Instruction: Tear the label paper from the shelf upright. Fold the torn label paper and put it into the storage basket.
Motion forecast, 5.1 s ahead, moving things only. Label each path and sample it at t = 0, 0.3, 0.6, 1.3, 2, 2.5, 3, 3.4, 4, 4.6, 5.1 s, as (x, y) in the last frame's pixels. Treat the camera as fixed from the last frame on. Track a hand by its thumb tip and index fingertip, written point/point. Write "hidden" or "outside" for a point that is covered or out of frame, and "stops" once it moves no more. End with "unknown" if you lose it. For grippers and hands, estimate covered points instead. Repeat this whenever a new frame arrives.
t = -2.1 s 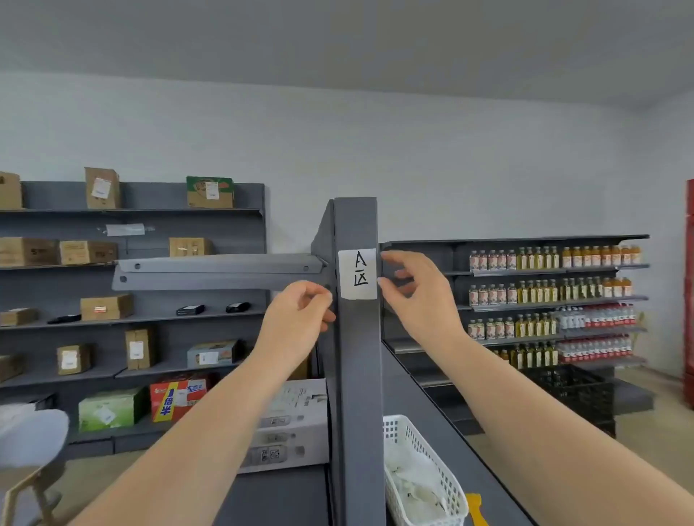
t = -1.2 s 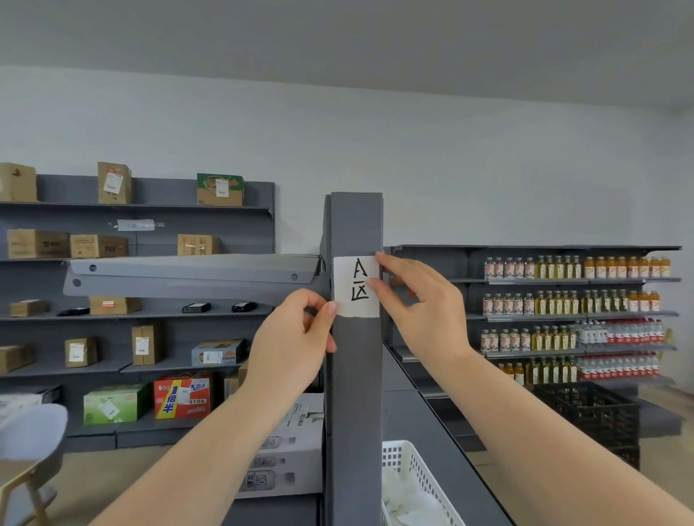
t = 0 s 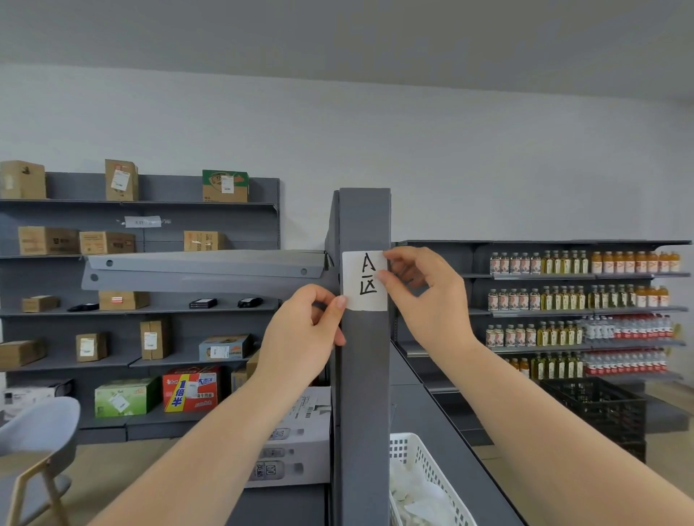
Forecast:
white label marked A区: (364, 281) (365, 280) (366, 281) (367, 287) (386, 306) (432, 377) (463, 438) (484, 468) (495, 500) (500, 487) (438, 520)
left hand: (343, 294)/(341, 303) (343, 293)/(340, 303) (343, 293)/(340, 304) (341, 294)/(333, 302) (375, 315)/(366, 298) (419, 363)/(414, 368) (462, 445)/(439, 415) (478, 467)/(483, 454) (488, 501)/(476, 474) (453, 521)/(447, 512) outside
right hand: (381, 272)/(382, 256) (385, 247)/(385, 252) (389, 253)/(383, 258) (396, 256)/(391, 262) (405, 273)/(406, 279) (444, 379)/(447, 379) (468, 430)/(462, 423) (496, 466)/(500, 469) (506, 487)/(492, 473) (512, 478)/(514, 480) outside/(453, 516)

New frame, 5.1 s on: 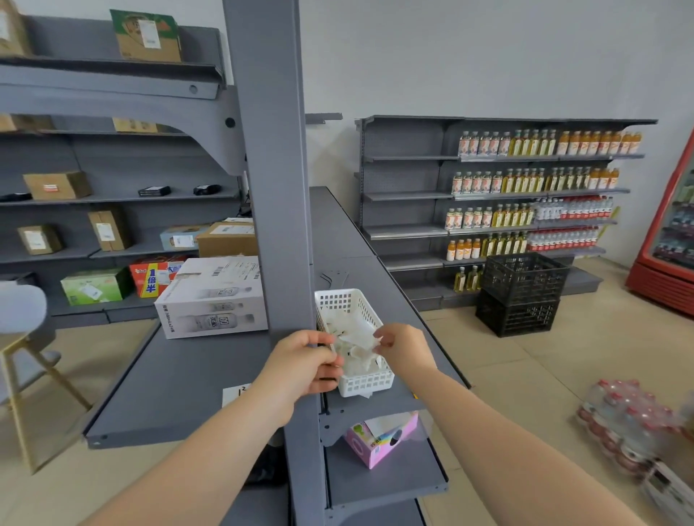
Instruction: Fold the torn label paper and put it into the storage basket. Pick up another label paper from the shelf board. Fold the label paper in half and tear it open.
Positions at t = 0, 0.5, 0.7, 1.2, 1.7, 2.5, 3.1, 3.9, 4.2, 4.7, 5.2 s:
white label marked A区: (363, 342) (366, 360) stops
white label marked B区: (235, 395) (235, 395) (235, 395) (235, 395) (231, 405) (222, 412) (213, 392) (229, 414) (232, 416) (232, 422) (237, 419)
left hand: (330, 357)/(336, 344) (339, 379)/(346, 369) (336, 381)/(343, 369) (239, 384)/(249, 371) (165, 435)/(172, 422) (213, 437)/(218, 435) (185, 407)/(190, 409) (240, 371)/(240, 376) (243, 371)/(242, 376) (248, 376)/(248, 380) (255, 373)/(256, 363)
right hand: (380, 348)/(376, 339) (383, 347)/(373, 347) (387, 337)/(377, 330) (300, 362)/(300, 367) (248, 419)/(242, 408) (242, 431)/(232, 411) (223, 385)/(220, 399) (259, 367)/(252, 378) (264, 377)/(259, 385) (260, 383)/(252, 392) (265, 384)/(258, 391)

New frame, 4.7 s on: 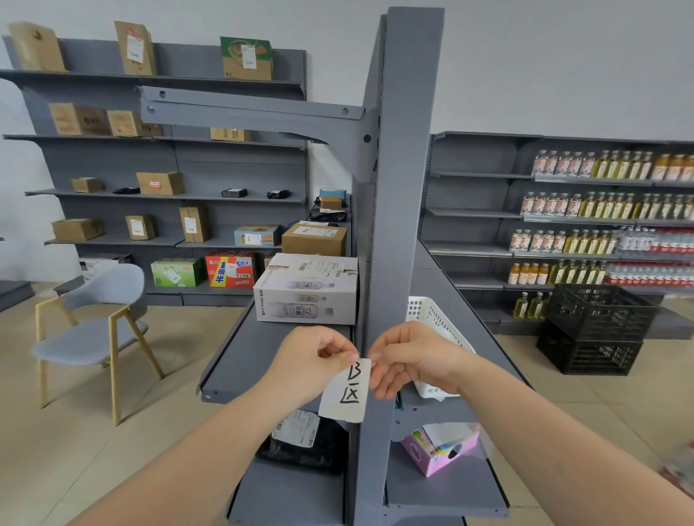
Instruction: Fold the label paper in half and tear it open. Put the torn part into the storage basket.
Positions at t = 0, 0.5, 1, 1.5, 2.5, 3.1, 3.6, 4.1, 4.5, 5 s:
white label marked B区: (346, 390) (349, 389) (361, 338) (372, 343) (370, 349) (345, 323) (341, 325) (349, 332) (361, 339) (382, 341)
translucent label backing paper: hidden hidden hidden hidden (385, 330) (395, 332) (459, 322) (428, 339) (447, 329) (447, 329)
left hand: (357, 355)/(359, 357) (362, 353)/(365, 345) (364, 345)/(370, 343) (368, 343)/(378, 344) (361, 328)/(366, 334) (316, 313)/(323, 321) (311, 311)/(318, 314) (321, 317)/(331, 319) (333, 321)/(341, 325) (378, 330)/(371, 352)
right hand: (370, 362)/(363, 368) (373, 363)/(369, 368) (370, 345)/(368, 352) (372, 343)/(369, 351) (379, 339)/(378, 347) (420, 345)/(416, 350) (469, 325)/(462, 326) (435, 342)/(435, 346) (450, 298)/(444, 295) (369, 364)/(376, 355)

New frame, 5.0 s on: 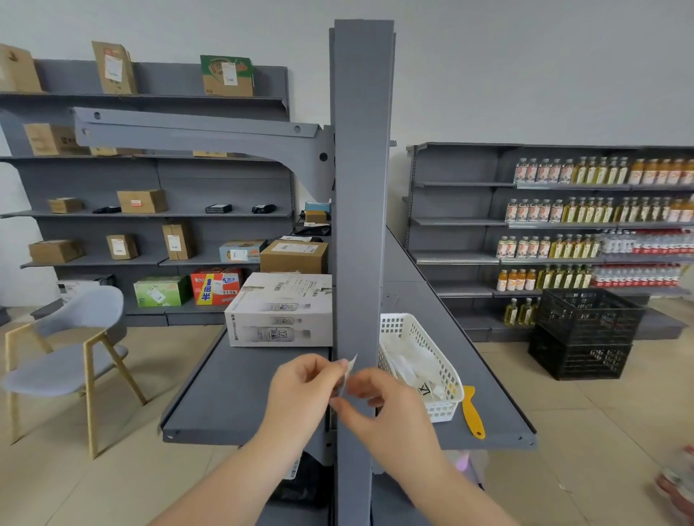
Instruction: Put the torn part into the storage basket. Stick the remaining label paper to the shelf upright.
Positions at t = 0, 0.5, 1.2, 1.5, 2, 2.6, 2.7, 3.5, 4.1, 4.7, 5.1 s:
white label marked B区: (347, 374) (363, 362) (370, 307) (368, 257) (362, 180) (365, 165) (366, 164) (362, 156) stops
left hand: (344, 361)/(336, 386) (360, 355)/(349, 377) (344, 317)/(345, 318) (352, 279)/(352, 282) (340, 200)/(347, 212) (343, 185)/(351, 196) (345, 184)/(351, 195) (343, 171)/(351, 195) (344, 171)/(345, 197) (344, 170)/(331, 201) (351, 131)/(327, 145)
right hand: (333, 401)/(341, 390) (351, 377)/(350, 384) (388, 301)/(387, 311) (387, 249)/(386, 258) (379, 146)/(380, 173) (380, 137)/(384, 139) (383, 135)/(389, 137) (379, 123)/(380, 126) (377, 122)/(383, 128) (377, 120)/(384, 126) (376, 114)/(399, 116)

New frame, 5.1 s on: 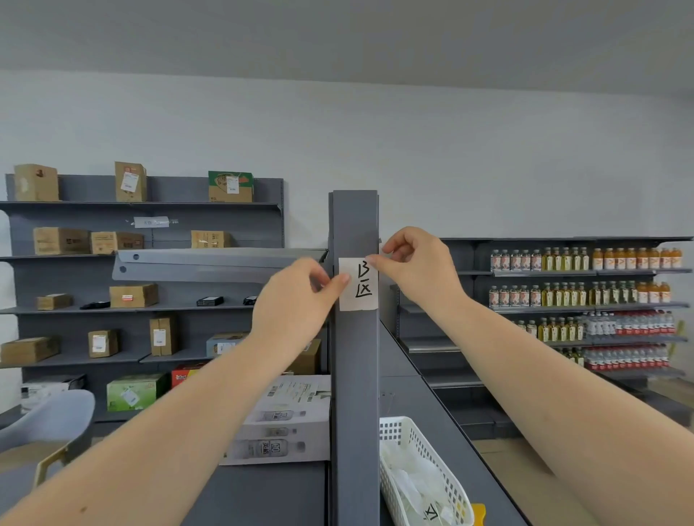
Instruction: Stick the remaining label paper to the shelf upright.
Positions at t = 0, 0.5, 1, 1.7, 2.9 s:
left hand: (348, 269)/(328, 277) (358, 255)/(334, 266) (350, 267)/(334, 268) (341, 279)/(332, 268) (352, 306)/(334, 263)
right hand: (367, 254)/(385, 254) (354, 255)/(378, 255) (356, 271)/(377, 262) (371, 277)/(379, 264) (370, 309)/(379, 278)

